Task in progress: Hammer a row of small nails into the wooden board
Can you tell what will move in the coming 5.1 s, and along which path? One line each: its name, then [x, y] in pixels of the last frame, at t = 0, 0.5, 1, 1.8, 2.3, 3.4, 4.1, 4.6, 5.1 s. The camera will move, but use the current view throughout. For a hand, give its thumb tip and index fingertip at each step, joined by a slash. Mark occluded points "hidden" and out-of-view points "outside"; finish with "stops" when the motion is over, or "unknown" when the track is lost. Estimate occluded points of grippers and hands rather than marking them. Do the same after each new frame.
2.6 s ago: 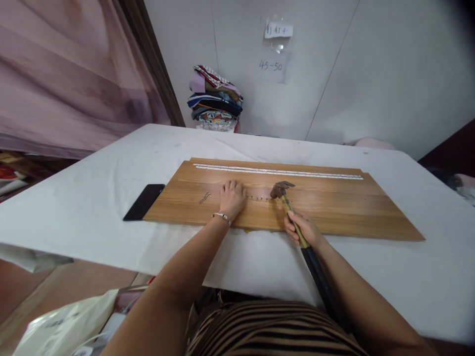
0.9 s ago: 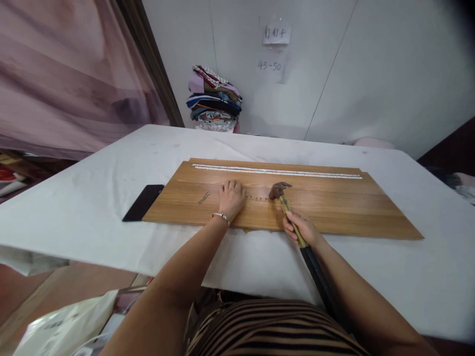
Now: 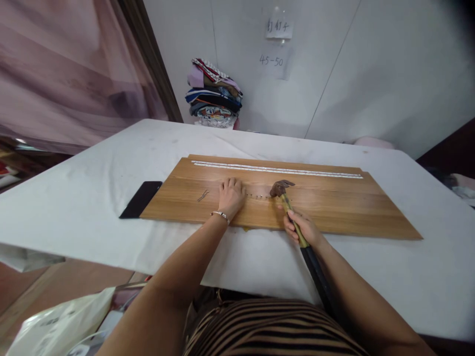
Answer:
claw hammer with yellow and black handle: [288, 209] [288, 208] [287, 209] [293, 213] [293, 212] [302, 208] stops
left hand: [242, 188]/[241, 188] [242, 188]/[242, 188] [242, 189]/[242, 187] [206, 191]/[208, 188] [201, 193]/[203, 195] [200, 194]/[201, 195] [270, 190]/[272, 192] [273, 195]/[277, 198] [273, 196]/[277, 200]
right hand: [285, 211]/[277, 208] [286, 210]/[278, 208] [285, 210]/[276, 208] [293, 215]/[281, 212] [292, 215]/[282, 211] [301, 210]/[291, 204] stops

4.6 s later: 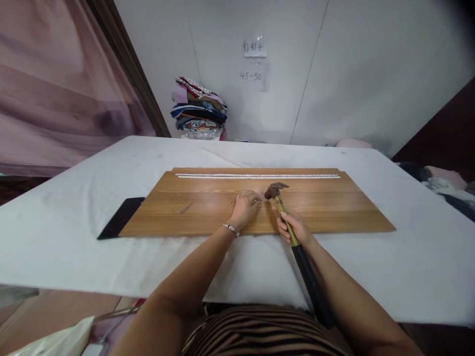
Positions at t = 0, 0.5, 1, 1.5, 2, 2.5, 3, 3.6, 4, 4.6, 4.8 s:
left hand: [257, 201]/[261, 204] [257, 202]/[261, 206] [261, 204]/[263, 204] [222, 195]/[223, 193] stops

